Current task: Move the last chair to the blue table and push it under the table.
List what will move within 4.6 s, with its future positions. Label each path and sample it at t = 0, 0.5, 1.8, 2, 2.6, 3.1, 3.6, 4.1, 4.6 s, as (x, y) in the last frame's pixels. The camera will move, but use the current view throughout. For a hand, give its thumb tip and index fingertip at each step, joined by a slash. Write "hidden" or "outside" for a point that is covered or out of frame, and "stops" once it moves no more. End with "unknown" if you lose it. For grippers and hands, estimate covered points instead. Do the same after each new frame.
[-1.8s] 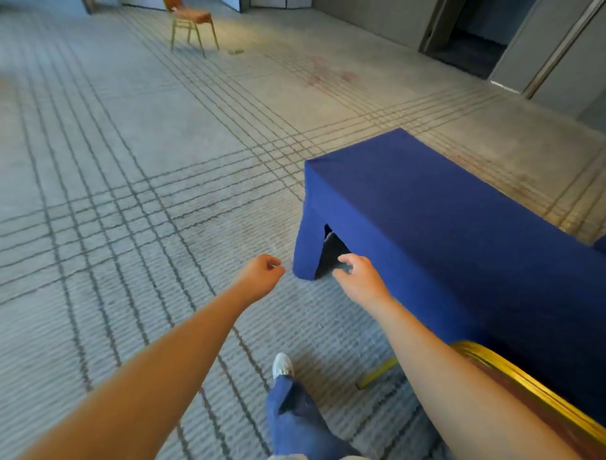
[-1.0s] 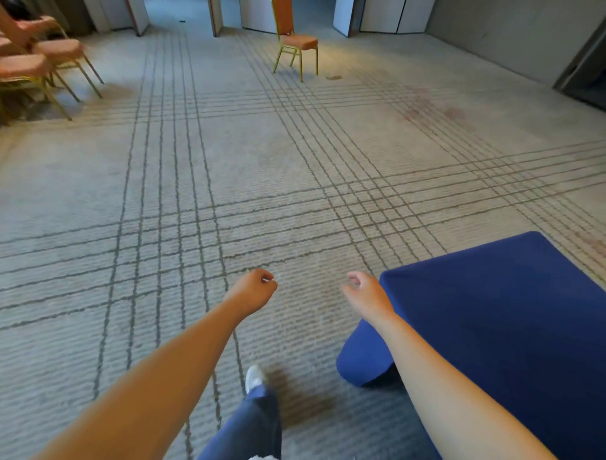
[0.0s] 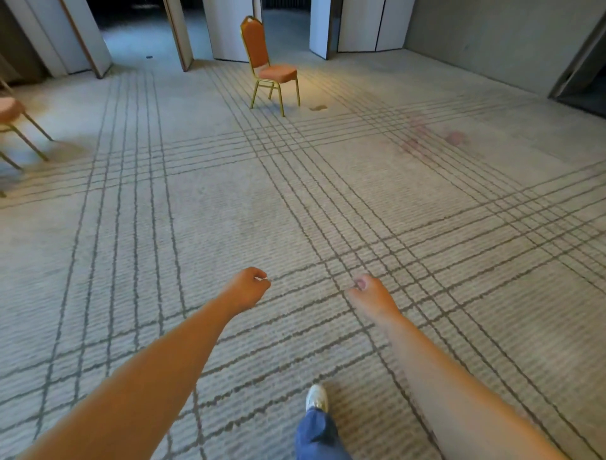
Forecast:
left hand: (269, 279)/(264, 276) (287, 186)/(282, 189) (316, 77)/(312, 82) (312, 72)/(309, 78) (307, 52)/(304, 57) (308, 43)/(305, 47) (299, 35)/(297, 38) (296, 33)/(295, 37) (292, 32)/(291, 35)
right hand: (348, 285)/(352, 277) (340, 182)/(343, 181) (338, 73)/(340, 76) (335, 68)/(337, 71) (325, 48)/(326, 50) (323, 36)/(324, 38) (313, 31)/(313, 33) (308, 29)/(307, 30) (298, 26)/(296, 28)

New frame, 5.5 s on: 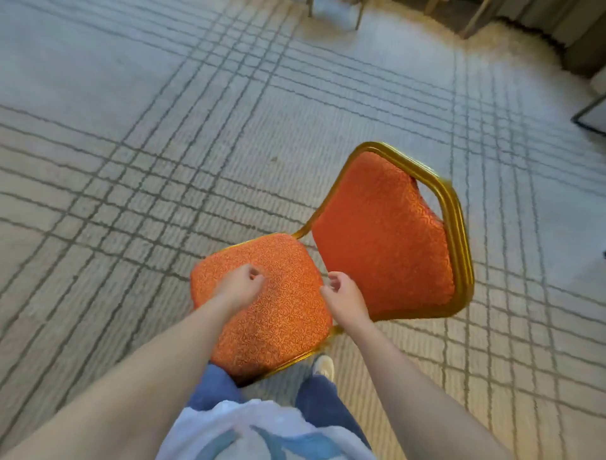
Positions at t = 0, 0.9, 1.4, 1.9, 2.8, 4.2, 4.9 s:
orange padded chair with gold frame: (279, 299) (279, 299) (279, 299) (270, 293) (264, 293) (268, 269) (273, 242)
left hand: (263, 276)/(263, 276) (225, 300)/(220, 300) (216, 306)/(204, 310) (204, 304)/(200, 317) (204, 301)/(204, 317) (183, 273)/(187, 304) (155, 236)/(154, 281)
right hand: (322, 285)/(326, 274) (301, 275)/(302, 265) (296, 269)/(301, 260) (304, 269)/(312, 263) (299, 272)/(304, 270) (300, 232)/(311, 242) (310, 186)/(320, 205)

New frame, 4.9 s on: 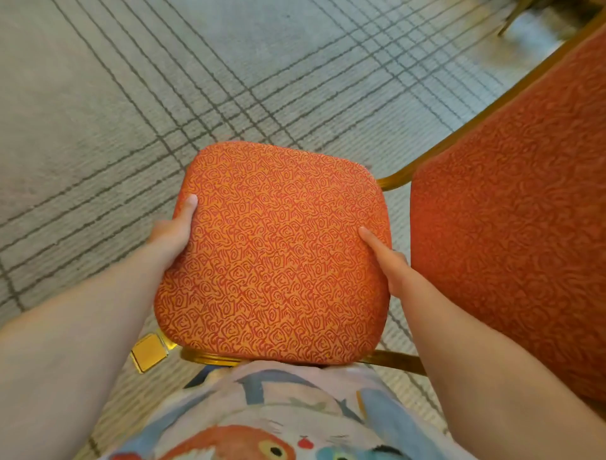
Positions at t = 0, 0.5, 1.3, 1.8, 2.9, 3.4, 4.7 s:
orange padded chair with gold frame: (295, 256) (308, 242) (292, 140) (270, 22) outside outside outside
left hand: (192, 194)/(177, 228) (199, 174)/(193, 208) (195, 70)/(195, 111) outside/(175, 7) outside outside outside
right hand: (357, 228)/(364, 248) (373, 221)/(373, 233) (345, 115)/(351, 146) outside/(327, 30) outside outside outside

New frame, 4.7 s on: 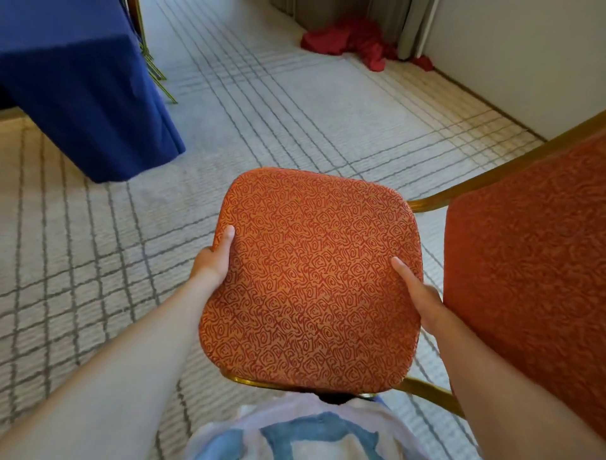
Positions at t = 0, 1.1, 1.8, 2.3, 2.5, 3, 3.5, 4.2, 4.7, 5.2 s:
orange padded chair with gold frame: (329, 278) (284, 114) (248, 52) (220, 36) (205, 23) (198, 29) (198, 61) (199, 84) stops
left hand: (229, 226)/(221, 254) (218, 54)/(219, 84) (187, 2)/(189, 28) outside/(167, 15) outside outside/(147, 2) (150, 26)/(154, 37) (158, 57)/(163, 68) (165, 55)/(160, 65) (168, 18)/(171, 22)
right hand: (392, 259)/(393, 271) (307, 62)/(313, 86) outside/(269, 22) outside/(234, 4) outside outside/(209, 1) (204, 26)/(209, 33) (207, 52)/(211, 56) (207, 49)/(213, 54) (188, 12)/(195, 18)

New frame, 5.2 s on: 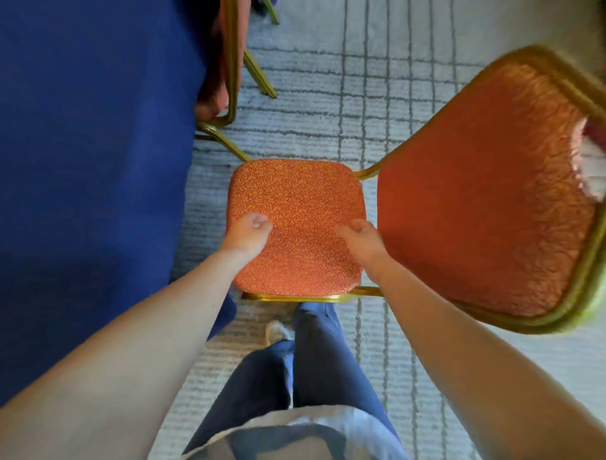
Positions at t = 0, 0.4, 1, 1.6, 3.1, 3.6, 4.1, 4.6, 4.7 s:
orange padded chair with gold frame: (308, 228) (308, 228) (308, 228) (308, 228) (302, 228) (299, 230) (288, 227) (233, 217) (220, 215)
left hand: (269, 224)/(272, 226) (291, 218)/(294, 218) (358, 189)/(368, 196) (400, 198)/(401, 199) (422, 262)/(424, 281) (429, 264)/(429, 294) (418, 271)/(425, 301) (298, 260)/(307, 289) (261, 251)/(266, 285)
right hand: (333, 226)/(348, 221) (366, 238)/(375, 231) (446, 177)/(455, 153) (456, 144)/(437, 116) (431, 149)/(418, 145) (418, 148)/(414, 136) (417, 144)/(430, 145) (320, 132)/(335, 138) (286, 124)/(303, 132)

